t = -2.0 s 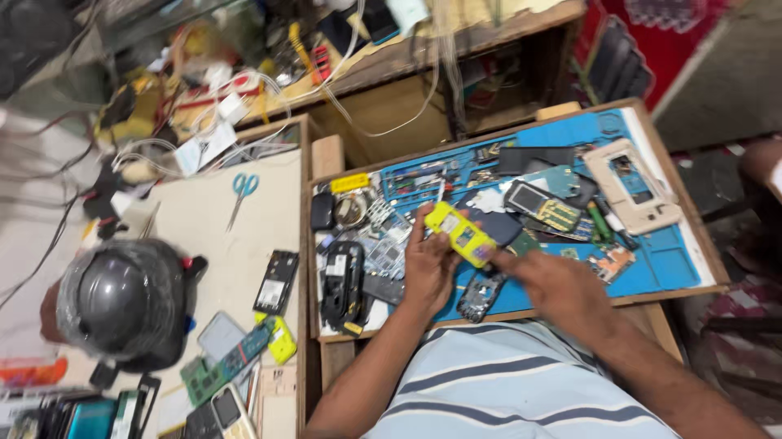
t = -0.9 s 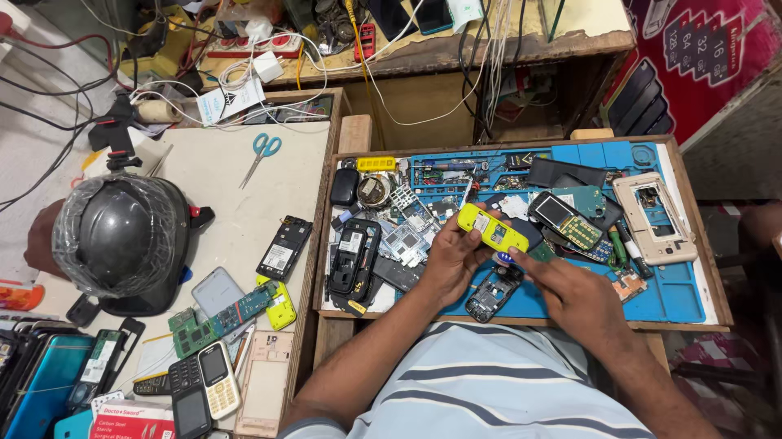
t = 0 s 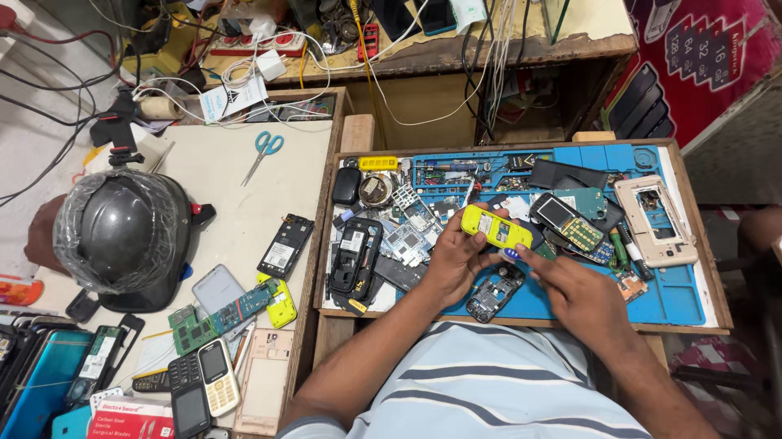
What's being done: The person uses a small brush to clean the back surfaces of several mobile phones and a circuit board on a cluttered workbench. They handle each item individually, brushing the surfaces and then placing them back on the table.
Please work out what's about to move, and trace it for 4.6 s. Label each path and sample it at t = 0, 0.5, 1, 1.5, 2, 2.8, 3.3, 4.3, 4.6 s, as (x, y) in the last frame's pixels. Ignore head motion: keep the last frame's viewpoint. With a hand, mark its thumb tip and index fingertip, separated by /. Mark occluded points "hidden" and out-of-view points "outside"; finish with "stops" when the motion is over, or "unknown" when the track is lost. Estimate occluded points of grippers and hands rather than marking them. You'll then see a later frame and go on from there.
yellow keypad phone: (496, 229) (501, 238) (505, 242) stops
small blue and white brush: (514, 256) (523, 246) (524, 244) (515, 252) (530, 243) (517, 253) (533, 240) stops
left hand: (481, 231)/(486, 207) (493, 242)/(494, 213) (496, 246)/(498, 216) (497, 246)/(499, 215) (500, 249)/(504, 218) (499, 250)/(506, 218) (493, 240)/(501, 213) (497, 243)/(506, 216) (492, 237)/(504, 213)

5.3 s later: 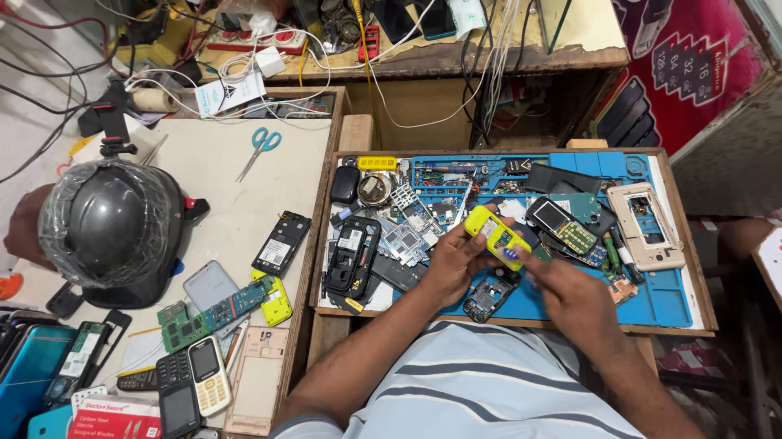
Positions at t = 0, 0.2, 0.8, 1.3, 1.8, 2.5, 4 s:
left hand: (482, 232)/(494, 207) (484, 236)/(496, 212) (493, 242)/(504, 221) stops

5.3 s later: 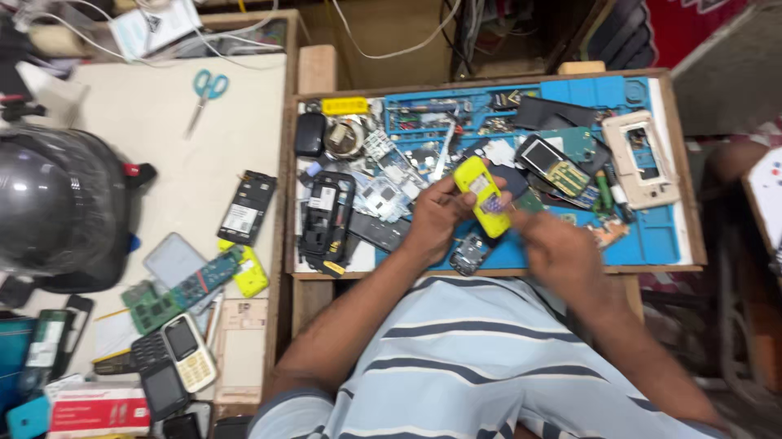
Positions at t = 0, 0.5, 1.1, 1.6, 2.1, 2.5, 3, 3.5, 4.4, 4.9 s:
yellow keypad phone: (483, 196) (478, 191) (478, 191) (484, 193) (497, 218) (500, 222) (494, 229) stops
small blue and white brush: (495, 206) (498, 213) (495, 215) (507, 205) (498, 210) (517, 193) (525, 209) (535, 214) (526, 226) (524, 213)
left hand: (474, 191)/(485, 166) (463, 187)/(476, 160) (465, 187)/(477, 158) (472, 191)/(482, 159) (495, 222)/(500, 179) (496, 229)/(500, 175) (504, 240)/(509, 186) (517, 257)/(530, 203) (520, 259)/(524, 212) (517, 254)/(517, 211)
right hand: (531, 233)/(510, 207) (539, 232)/(516, 207) (530, 236)/(505, 205) (527, 232)/(509, 200) (530, 234)/(504, 201) (540, 228)/(519, 189) (558, 228)/(541, 193) (549, 239)/(542, 218) (540, 241)/(537, 210) (539, 238)/(531, 206)

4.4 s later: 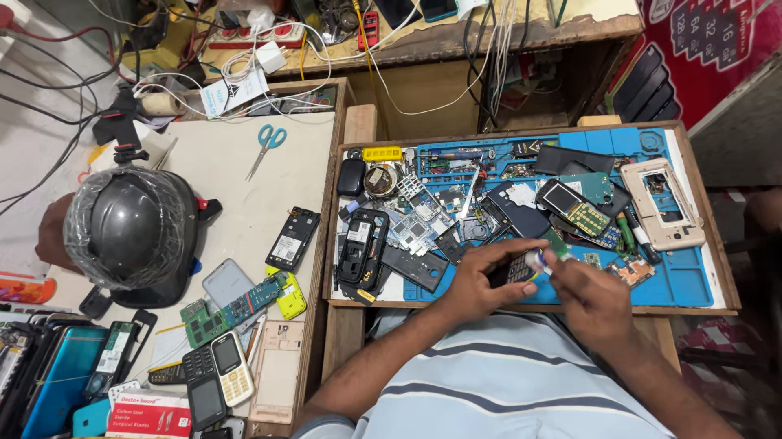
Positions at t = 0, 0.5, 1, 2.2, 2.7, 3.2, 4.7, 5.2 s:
yellow keypad phone: (513, 270) (512, 269) (508, 263) (507, 265) (512, 251) (521, 257) (534, 260) (528, 263)
small blue and white brush: (541, 261) (539, 248) (534, 245) (546, 237) (526, 234) (540, 235) (542, 238) (534, 244)
left hand: (534, 291)/(538, 247) (532, 287)/(532, 246) (526, 281)/(522, 244) (524, 257)/(506, 239) (503, 250)/(524, 214) (528, 263)/(529, 214) (527, 264)/(529, 223) (524, 261)/(526, 223)
right hand: (555, 276)/(550, 246) (555, 273)/(543, 241) (561, 269)/(537, 233) (574, 252)/(552, 227) (547, 266)/(529, 230) (547, 259)/(545, 227) (553, 265)/(545, 236) (547, 267)/(537, 242)

